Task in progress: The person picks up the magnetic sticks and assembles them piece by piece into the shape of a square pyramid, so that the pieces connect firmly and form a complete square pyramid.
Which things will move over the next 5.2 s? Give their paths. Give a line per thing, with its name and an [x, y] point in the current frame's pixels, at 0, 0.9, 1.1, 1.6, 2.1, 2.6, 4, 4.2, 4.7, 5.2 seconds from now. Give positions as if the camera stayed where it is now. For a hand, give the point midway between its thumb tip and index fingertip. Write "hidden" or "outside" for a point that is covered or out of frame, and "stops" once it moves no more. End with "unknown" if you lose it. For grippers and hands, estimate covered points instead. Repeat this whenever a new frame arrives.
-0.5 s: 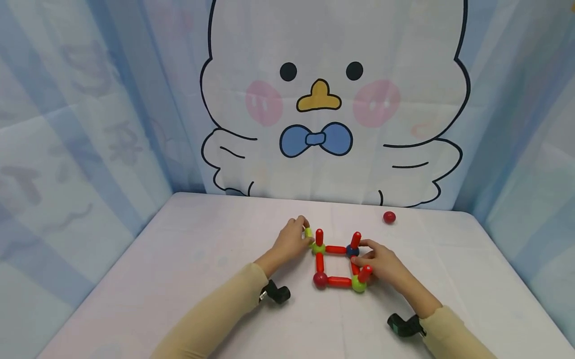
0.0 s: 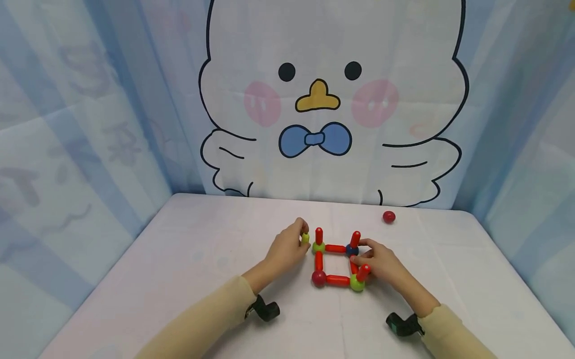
yellow-green magnetic stick: [305, 239] [323, 263] [323, 263] [323, 263] [324, 261] stops
red magnetic stick: [363, 273] [363, 273] [363, 273] [361, 270] [355, 263] [349, 262] stops
red magnetic stick: [319, 235] [319, 235] [319, 235] [319, 235] [319, 235] [319, 235] [323, 238] [327, 242] stops
red magnetic stick: [355, 238] [355, 238] [355, 238] [355, 238] [355, 238] [355, 238] [351, 239] [348, 243] stops
left hand: [311, 238] [328, 262] [325, 261] [322, 264] [326, 261] [329, 259] [324, 238] [328, 242] [327, 245] [325, 256]
right hand: [356, 252] [356, 252] [360, 252] [358, 270] [353, 266] [349, 265] [352, 241] [349, 246] [353, 246] [379, 232]

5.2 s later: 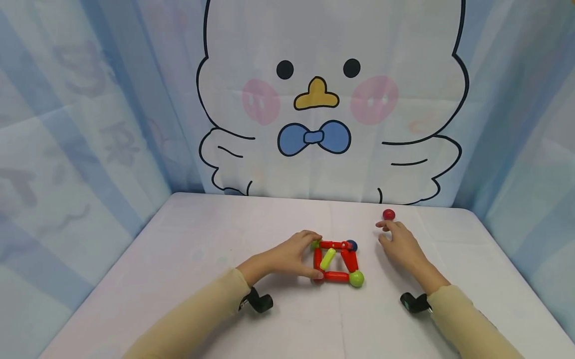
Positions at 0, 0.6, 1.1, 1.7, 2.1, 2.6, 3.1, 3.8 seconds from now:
red magnetic ball: [388, 214] [390, 221] [383, 233] [358, 234] [340, 240] [338, 244] stops
left hand: [324, 255] [324, 258] [324, 258] [324, 258] [324, 258] [325, 253] [327, 256] [333, 245]
right hand: [379, 231] [387, 219] [384, 232] [359, 234] [342, 237] [342, 242] [340, 245] [340, 246]

